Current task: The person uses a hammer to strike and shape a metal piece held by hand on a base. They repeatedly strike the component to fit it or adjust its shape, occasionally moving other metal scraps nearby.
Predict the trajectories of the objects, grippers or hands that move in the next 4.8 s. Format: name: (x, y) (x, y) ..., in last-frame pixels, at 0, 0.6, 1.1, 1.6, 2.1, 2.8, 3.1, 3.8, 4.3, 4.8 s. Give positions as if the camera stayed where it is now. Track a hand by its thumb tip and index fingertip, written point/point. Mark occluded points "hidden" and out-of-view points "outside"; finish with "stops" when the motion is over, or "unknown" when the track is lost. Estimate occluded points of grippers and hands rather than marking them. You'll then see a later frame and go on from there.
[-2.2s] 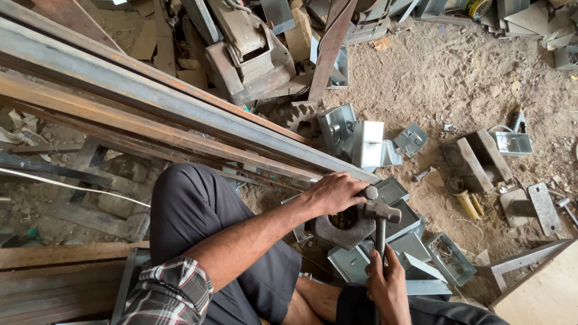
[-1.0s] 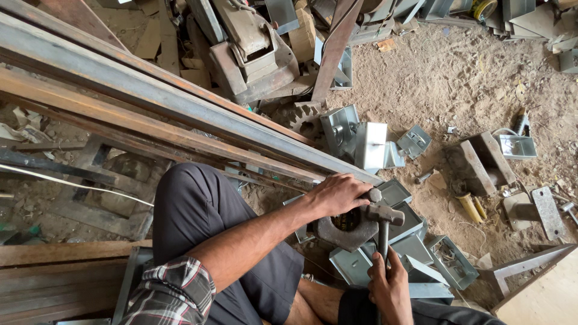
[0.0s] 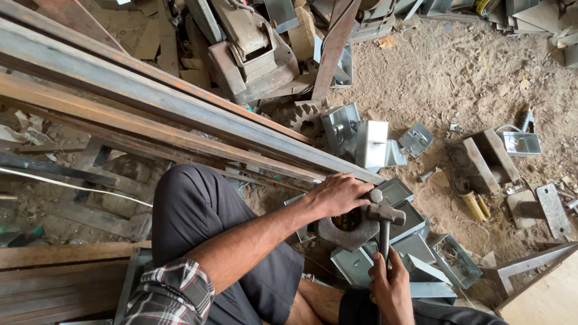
small sledge hammer with metal handle: (385, 236) (384, 237) (382, 235) (405, 223) (433, 223) (393, 210) (456, 229) (381, 210) (402, 229) (391, 234)
right hand: (375, 252)/(380, 245) (376, 254)/(380, 246) (373, 253)/(381, 243) (392, 250)/(422, 224) (415, 249)/(443, 224) (392, 244)/(409, 215) (430, 252)/(463, 230) (375, 242)/(389, 207) (393, 252)/(417, 229) (383, 255)/(401, 234)

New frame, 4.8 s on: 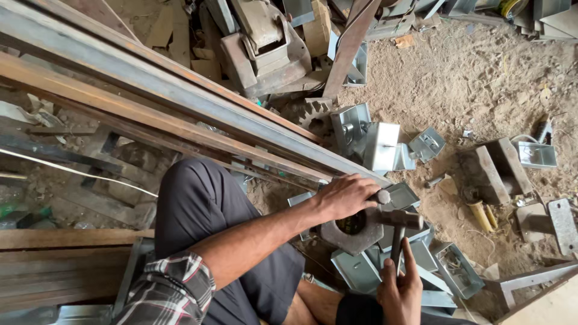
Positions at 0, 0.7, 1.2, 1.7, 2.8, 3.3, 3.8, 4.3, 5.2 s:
small sledge hammer with metal handle: (397, 240) (390, 237) (383, 240) stops
right hand: (388, 261)/(407, 241) (382, 259)/(398, 238) (379, 260)/(391, 241) (376, 259)/(390, 240) (376, 259)/(390, 239) (376, 259)/(391, 239) (376, 258)/(391, 237) (378, 258)/(392, 238) (376, 258)/(384, 246)

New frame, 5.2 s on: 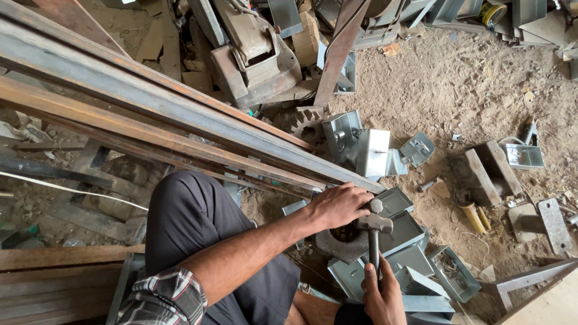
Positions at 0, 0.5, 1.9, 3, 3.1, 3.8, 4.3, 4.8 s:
small sledge hammer with metal handle: (374, 244) (375, 244) (386, 225) (393, 219) (414, 229) (416, 244) (440, 254) (482, 265)
right hand: (366, 264)/(374, 252) (367, 264)/(372, 255) (380, 247)/(375, 254) (380, 247)/(378, 254) (397, 254)/(393, 256) (390, 253)/(385, 253) (410, 263)/(399, 260) (432, 275)/(421, 272)

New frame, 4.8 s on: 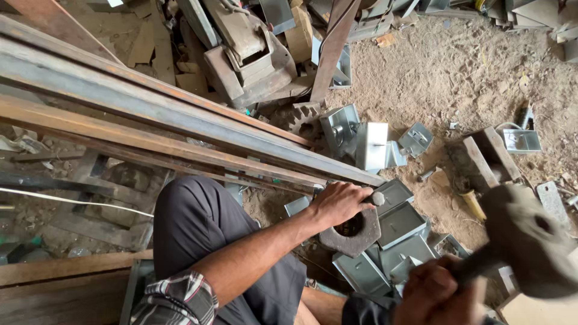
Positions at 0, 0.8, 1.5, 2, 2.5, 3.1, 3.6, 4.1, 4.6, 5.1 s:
small sledge hammer with metal handle: (492, 257) (410, 215) (481, 254) (474, 241) (412, 231) (396, 246) (399, 251) (384, 244) stops
round-headed steel punch: (373, 199) (370, 196) (375, 197) (376, 196) (374, 193) (334, 173) (372, 197) (361, 197) stops
left hand: (374, 208)/(363, 199) (368, 209)/(361, 196) (376, 206)/(368, 196) (376, 206)/(368, 195) (378, 205)/(371, 194) (339, 173)/(342, 175) (373, 205)/(374, 190) (371, 185)/(355, 204) stops
right hand: (443, 270)/(431, 266) (399, 233)/(395, 245) (449, 270)/(433, 271) (437, 264)/(428, 267) (405, 256)/(389, 267) (393, 259)/(375, 269) (396, 262)/(380, 270) (382, 259)/(367, 268) stops

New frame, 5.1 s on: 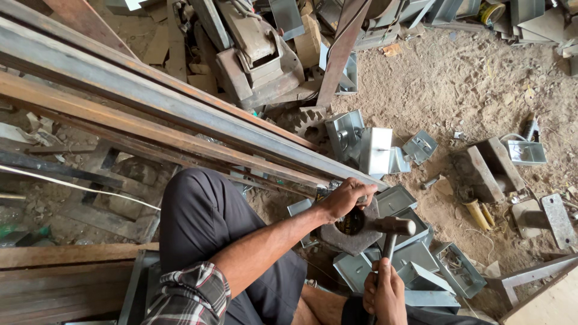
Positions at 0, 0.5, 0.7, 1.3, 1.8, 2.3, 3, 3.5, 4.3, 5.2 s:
small sledge hammer with metal handle: (388, 246) (388, 245) (388, 244) (388, 243) (387, 242) (388, 243) (383, 242) (385, 222) (422, 255) (407, 286)
round-headed steel punch: (364, 199) (366, 195) (370, 202) (369, 195) (367, 196) (367, 195) (362, 194) (361, 192) (397, 195) hidden
left hand: (374, 188)/(357, 206) (374, 188)/(358, 205) (386, 199)/(368, 213) (383, 199)/(362, 195) (381, 199)/(360, 196) (384, 199)/(355, 198) (376, 196)/(362, 198) (382, 195)/(361, 169) (421, 193)/(418, 200) (363, 245)/(368, 246)
right hand: (387, 259)/(371, 268) (387, 258)/(371, 268) (387, 257)/(370, 267) (387, 257)/(372, 267) (385, 256)/(370, 266) (386, 258)/(371, 269) (382, 254)/(368, 266) (381, 237)/(365, 246) (419, 266)/(396, 265) (410, 296)/(389, 298)

